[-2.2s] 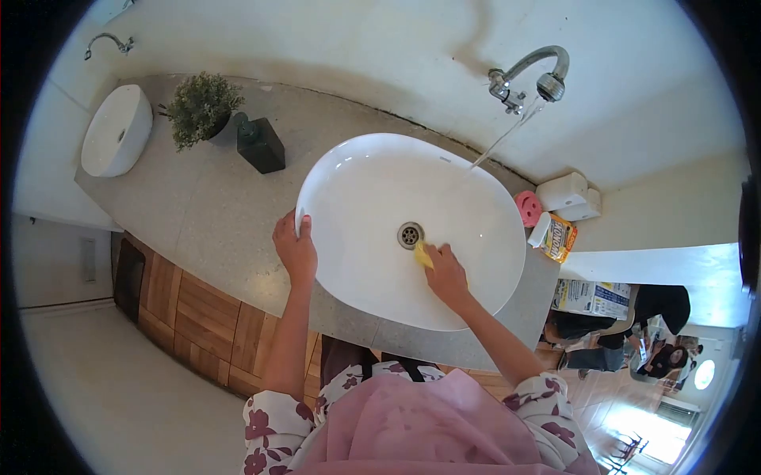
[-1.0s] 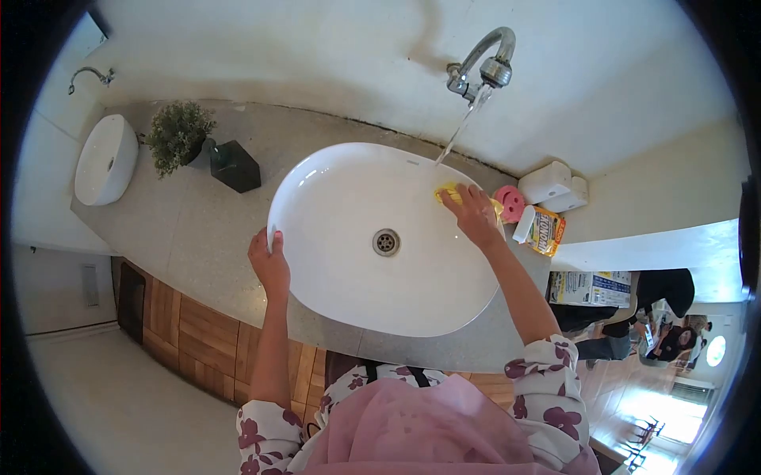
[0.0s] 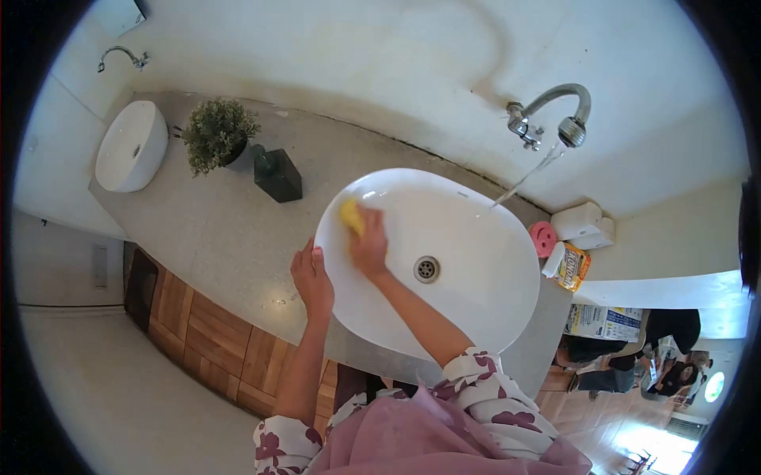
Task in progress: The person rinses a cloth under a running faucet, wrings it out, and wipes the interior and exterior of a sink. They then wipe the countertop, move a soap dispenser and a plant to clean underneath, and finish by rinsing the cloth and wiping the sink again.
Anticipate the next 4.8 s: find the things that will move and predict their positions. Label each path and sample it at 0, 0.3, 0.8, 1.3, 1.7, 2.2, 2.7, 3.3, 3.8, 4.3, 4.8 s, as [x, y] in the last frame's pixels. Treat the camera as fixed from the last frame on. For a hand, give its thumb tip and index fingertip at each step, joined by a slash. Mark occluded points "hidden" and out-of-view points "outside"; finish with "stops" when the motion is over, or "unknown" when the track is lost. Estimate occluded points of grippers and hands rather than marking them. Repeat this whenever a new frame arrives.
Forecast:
yellow cloth: [352, 216] [379, 188] [418, 323] [456, 312] [456, 312] [456, 312] [448, 284] [459, 282] [449, 278] [437, 271] [444, 290]
left hand: [317, 248]/[314, 238] [318, 248]/[318, 239] [316, 249]/[320, 239] [318, 248]/[313, 240] [319, 249]/[310, 241] [319, 249]/[301, 244] [407, 276]/[391, 255] [457, 283]/[471, 282] [455, 281]/[452, 285] [444, 285]/[432, 288] [445, 298]/[431, 283]
right hand: [352, 228]/[360, 205] [376, 197]/[391, 179] [426, 330]/[408, 315] [531, 143]/[552, 128] [523, 126]/[533, 129] [453, 311]/[444, 279] [440, 297]/[449, 284] [478, 255]/[449, 245] [437, 241]/[438, 233] [432, 247]/[438, 240] [442, 250]/[448, 244]

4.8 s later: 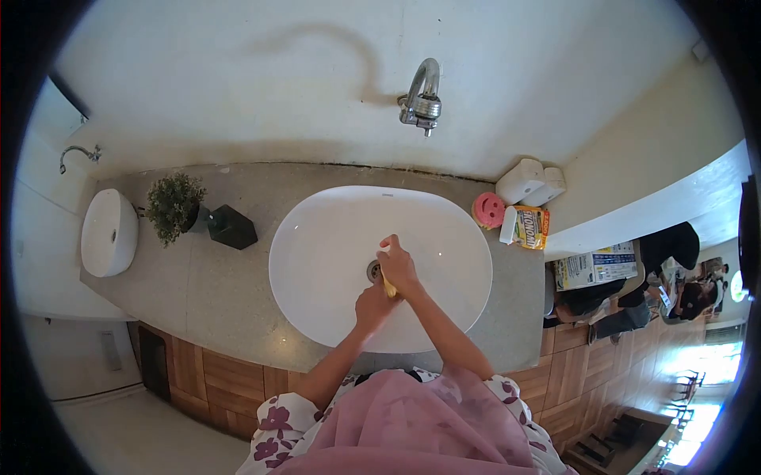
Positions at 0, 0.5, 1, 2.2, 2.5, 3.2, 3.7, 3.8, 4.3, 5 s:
yellow cloth: [389, 286] [396, 286] [382, 273] [417, 240] [366, 231] [448, 296] [433, 315] [437, 319] [426, 154] [309, 177]
left hand: [399, 293]/[384, 283] [399, 286]/[410, 289] [393, 282]/[390, 282] [363, 273]/[360, 249] [313, 252]/[318, 238] [344, 284]/[345, 255] unknown
right hand: [381, 251]/[386, 244] [413, 243]/[386, 242] [378, 252]/[383, 247] [411, 247]/[427, 213] [369, 246]/[371, 217] [459, 290]/[442, 288] [446, 320]/[427, 312] [451, 326]/[430, 315] [427, 175]/[422, 151] [312, 185]/[298, 180]

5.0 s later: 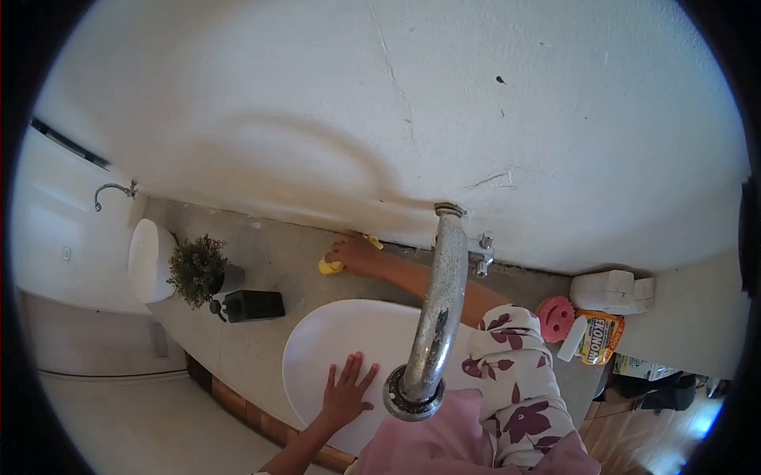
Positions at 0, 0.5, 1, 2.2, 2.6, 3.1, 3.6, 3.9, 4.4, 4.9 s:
yellow cloth: [335, 264] [438, 283] [478, 296] [525, 416] [529, 428] stops
pink smiley sponge: [554, 318] [554, 318] [554, 318] [554, 318] [553, 318] [534, 315] [584, 389] stops
white scrub brush: [573, 338] [573, 338] [573, 338] [573, 338] [573, 338] [573, 338] [573, 338] [573, 338] [577, 354] [598, 392]
right hand: [346, 263]/[328, 257] [437, 303]/[421, 293] [482, 304]/[470, 282] [506, 418]/[516, 405] [557, 344]/[577, 324] [531, 333]/[561, 306] [578, 393]/[608, 388] [571, 373]/[597, 363] [573, 371]/[598, 358] [549, 416]/[577, 399]

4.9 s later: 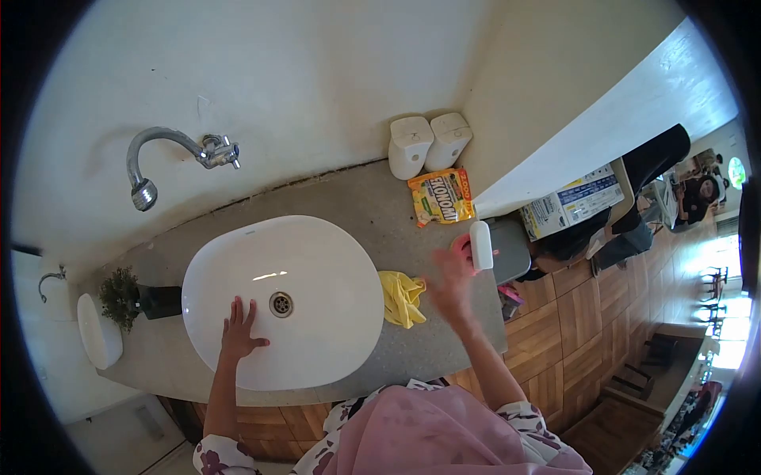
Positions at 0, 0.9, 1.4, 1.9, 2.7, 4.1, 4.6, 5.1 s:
yellow cloth: [402, 298] [372, 229] [389, 338] [306, 393] [367, 386] [339, 394] [328, 407] [381, 385]
right hand: [423, 282]/[437, 251] [373, 244]/[356, 232] [386, 346]/[378, 327] [289, 390]/[283, 374] [350, 367]/[352, 356] [313, 379]/[313, 368] [325, 402]/[329, 384] [366, 379]/[369, 364]

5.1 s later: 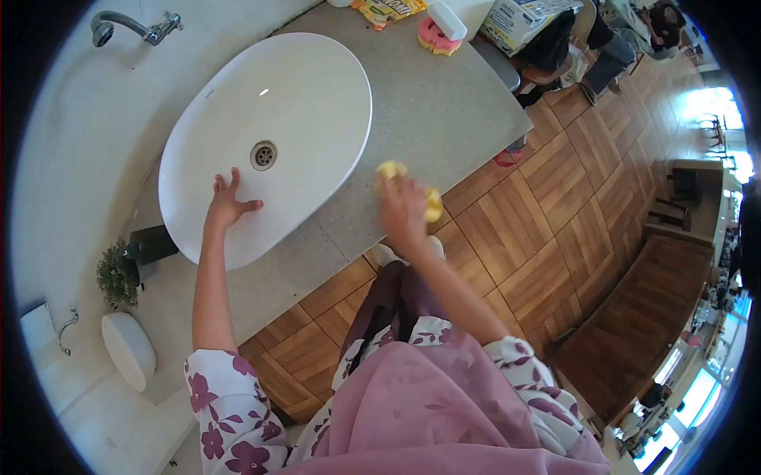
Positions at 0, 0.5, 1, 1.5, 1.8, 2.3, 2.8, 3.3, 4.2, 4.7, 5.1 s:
yellow cloth: [407, 190] [324, 262] [446, 188] [331, 238] [287, 280] [278, 271] [224, 167] [217, 138] [258, 149] stops
left hand: [263, 208]/[232, 169] [252, 206]/[230, 170] [333, 241]/[321, 219] [362, 272]/[332, 229] [303, 289]/[293, 262] [262, 285]/[297, 241] [267, 166]/[229, 156] [228, 134]/[247, 123] [269, 137]/[276, 146] [267, 142]/[273, 155] [266, 142]/[247, 156]
right hand: [389, 199]/[383, 173] [319, 264]/[308, 238] [443, 170]/[429, 143] [349, 248]/[336, 208] [294, 251]/[292, 235] [254, 165]/[204, 185] [180, 147]/[170, 138] [205, 70]/[194, 112] [235, 141]/[231, 135] [235, 138]/[230, 134] [226, 139]/[229, 136]

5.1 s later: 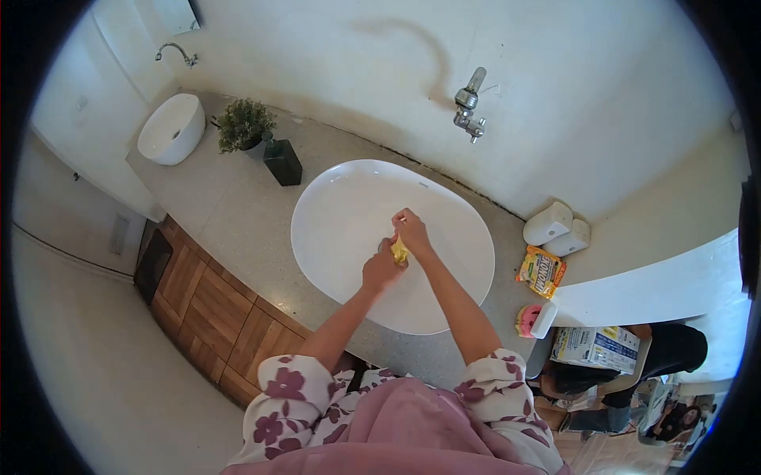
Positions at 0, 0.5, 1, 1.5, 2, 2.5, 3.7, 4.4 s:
yellow cloth: [400, 251] [390, 228] [406, 218] [408, 237] [400, 230] [394, 245] [425, 251] [264, 236]
left hand: [405, 261]/[388, 246] [402, 252]/[391, 234] [394, 230]/[381, 222] [404, 243]/[425, 237] [413, 231]/[416, 235] [399, 251]/[383, 249] [346, 229]/[351, 218] [198, 243]/[204, 238]
right hand: [395, 220]/[397, 220] [395, 216]/[401, 206] [418, 221]/[425, 203] [433, 233]/[417, 237] [392, 195]/[400, 206] [390, 217]/[393, 220] [427, 250]/[426, 240] [268, 242]/[276, 219]

